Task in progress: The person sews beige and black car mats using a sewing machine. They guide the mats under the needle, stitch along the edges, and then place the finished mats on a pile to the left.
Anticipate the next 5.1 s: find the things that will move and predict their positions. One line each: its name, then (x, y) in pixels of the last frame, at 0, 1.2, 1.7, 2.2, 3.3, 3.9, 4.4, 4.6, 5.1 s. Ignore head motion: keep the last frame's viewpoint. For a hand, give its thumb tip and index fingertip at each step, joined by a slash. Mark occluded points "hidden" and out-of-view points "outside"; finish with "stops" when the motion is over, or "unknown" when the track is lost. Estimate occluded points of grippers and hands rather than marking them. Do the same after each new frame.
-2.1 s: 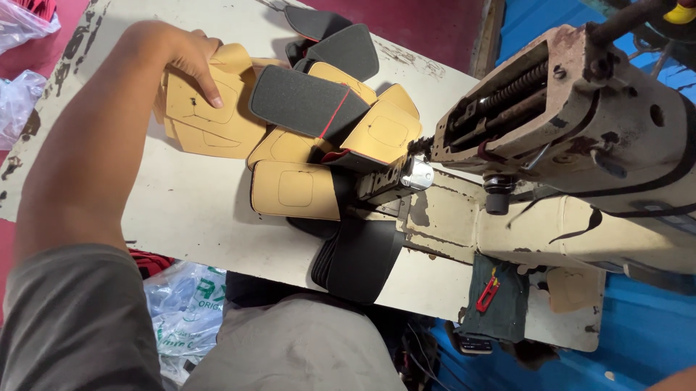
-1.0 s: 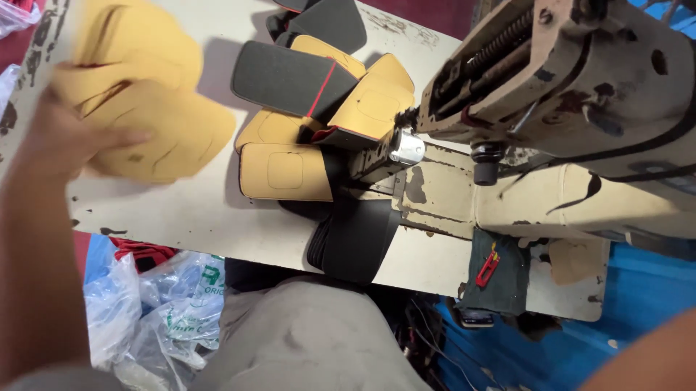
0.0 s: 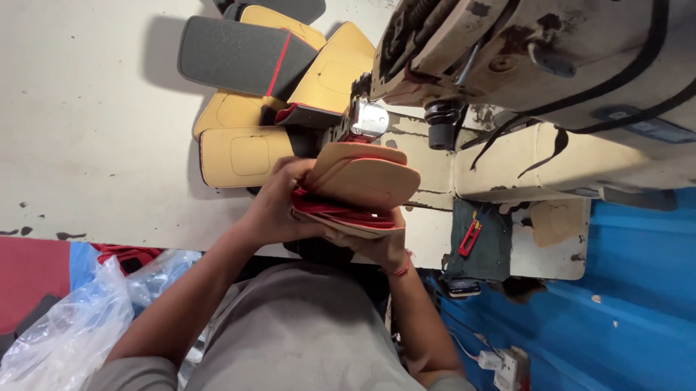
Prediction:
stack of beige mat pieces: (357, 192) (554, 206) (484, 187) (459, 169) (413, 170) stops
beige mat piece with dark marks: hidden hidden hidden (425, 182) (460, 192) (354, 210) (334, 218) (330, 215) (325, 215)
black mat piece: hidden hidden hidden (349, 218) (311, 223) (301, 218) (317, 183) (312, 183) (319, 177)
left hand: (330, 234)/(320, 169) (422, 202)/(427, 171) (427, 205)/(425, 153) (328, 210)/(325, 193) (302, 226)/(283, 215) (288, 227)/(281, 212) (316, 215)/(329, 193) (285, 201)/(316, 197) (306, 212)/(318, 194)
right hand: (334, 237)/(360, 192) (463, 258)/(479, 210) (448, 207)/(481, 190) (424, 195)/(463, 176) (468, 202)/(473, 188) (381, 209)/(382, 209) (370, 234)/(373, 220) (360, 230)/(366, 217) (355, 232)/(363, 218)

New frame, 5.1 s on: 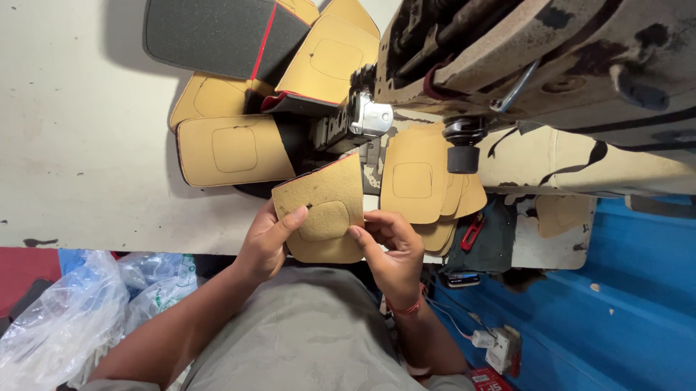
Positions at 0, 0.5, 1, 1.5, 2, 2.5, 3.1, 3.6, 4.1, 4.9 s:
beige mat piece with dark marks: (322, 213) (317, 199) (317, 181) (316, 177) (313, 178) (311, 178) (316, 124) (317, 87) (301, 85) (287, 117)
left hand: (301, 210)/(314, 189) (295, 189)/(310, 170) (296, 167)/(308, 145) (296, 162)/(311, 139) (294, 195)/(300, 162) (288, 197)/(304, 178) (313, 161)/(316, 128) (317, 120)/(306, 74) (305, 118)/(290, 85) (314, 156)/(308, 130)
right hand: (355, 231)/(364, 216) (361, 210)/(355, 213) (433, 202)/(432, 195) (586, 203)/(620, 200) (356, 227)/(343, 221) (350, 229)/(343, 234) (359, 187)/(345, 186) (338, 206)/(329, 207) (329, 222)/(324, 218) (325, 224)/(326, 217)

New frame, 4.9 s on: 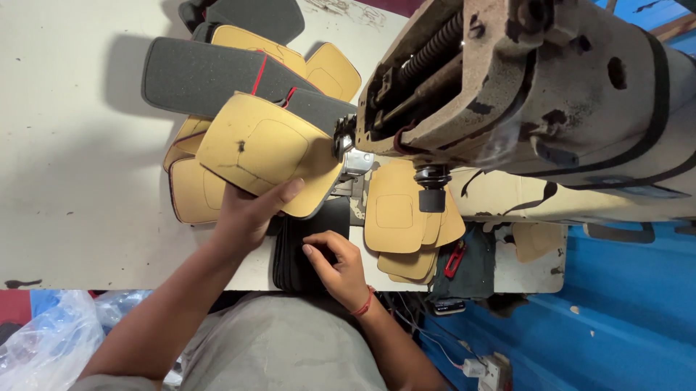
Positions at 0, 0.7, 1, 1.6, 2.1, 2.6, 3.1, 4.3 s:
beige mat piece with dark marks: (270, 152) (277, 150) (280, 144) (294, 165) (304, 169) (295, 189) (300, 163) (308, 113)
left hand: (295, 186)/(289, 163) (317, 168)/(306, 147) (288, 166)/(303, 165) (296, 188)/(329, 203) (282, 179)/(254, 134) (284, 210)/(265, 174) (306, 199)/(282, 158) (309, 146)/(297, 108)
right hand: (308, 249)/(308, 243) (306, 248)/(307, 243) (305, 249)/(307, 243) (311, 256)/(314, 245) (320, 243)/(313, 232) (323, 240)/(318, 246) (343, 209)/(333, 212) (534, 231)/(570, 228)

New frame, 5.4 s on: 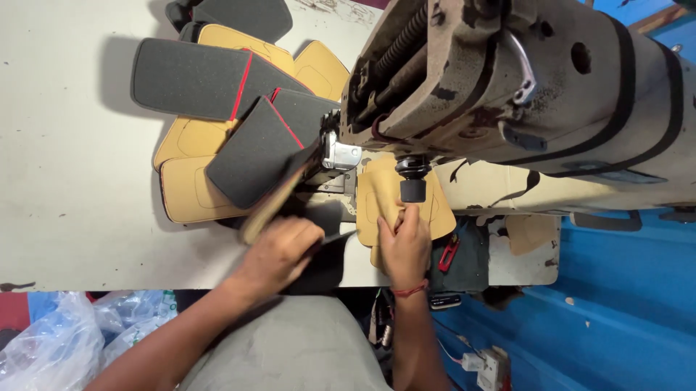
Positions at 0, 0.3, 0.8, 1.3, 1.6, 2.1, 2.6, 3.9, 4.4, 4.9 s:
beige mat piece: (386, 206) (385, 207) (375, 224) (417, 245) (315, 234) (297, 242) (291, 240) (277, 226) (283, 215) (282, 208)
black mat piece: (318, 255) (327, 269) (271, 201) (278, 206) (268, 205) (282, 201) (285, 194) hidden hidden hidden
left hand: (312, 257)/(315, 233) (323, 273)/(327, 240) (256, 181)/(262, 162) (264, 192)/(269, 174) (271, 216)/(278, 186) (250, 213)/(286, 198) (276, 230)/(288, 202) (259, 212)/(271, 180) (273, 197)/(274, 163) (271, 185)/(278, 160)
right hand: (379, 220)/(402, 204) (381, 219)/(392, 210) (374, 242)/(370, 233) (432, 253)/(422, 238) (341, 255)/(338, 243) (325, 266)/(338, 231) (318, 266)/(333, 231) (322, 237)/(319, 237) (329, 226)/(327, 237) (536, 220)/(566, 214)

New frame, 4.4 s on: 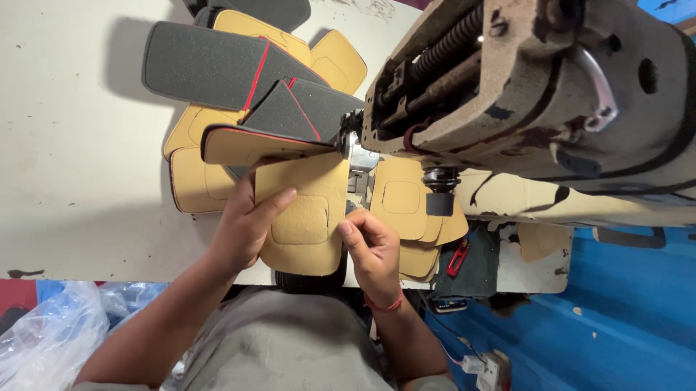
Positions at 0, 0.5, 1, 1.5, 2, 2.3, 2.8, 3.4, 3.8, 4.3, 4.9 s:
beige mat piece: (301, 215) (300, 207) (304, 203) (299, 199) (300, 175) (304, 141) (294, 119) (283, 154) (284, 145) (279, 129) (304, 173)
left hand: (289, 194)/(291, 159) (288, 182)/(296, 156) (289, 178)/(296, 150) (288, 215)/(297, 189) (291, 194)/(304, 172) (297, 158)/(301, 131) (293, 133)/(292, 110) (292, 181)/(297, 167) (307, 162)/(304, 153) (297, 143)/(309, 145) (329, 249)/(344, 241)
right hand: (345, 227)/(342, 237) (559, 230)/(591, 226) (388, 243)/(383, 229) (340, 250)/(328, 253) (344, 224)/(326, 226) (341, 215)/(327, 218) (323, 247)/(316, 247) (318, 246)/(313, 244) (318, 244)/(314, 241) (319, 243)/(315, 240) (333, 253)/(335, 235)

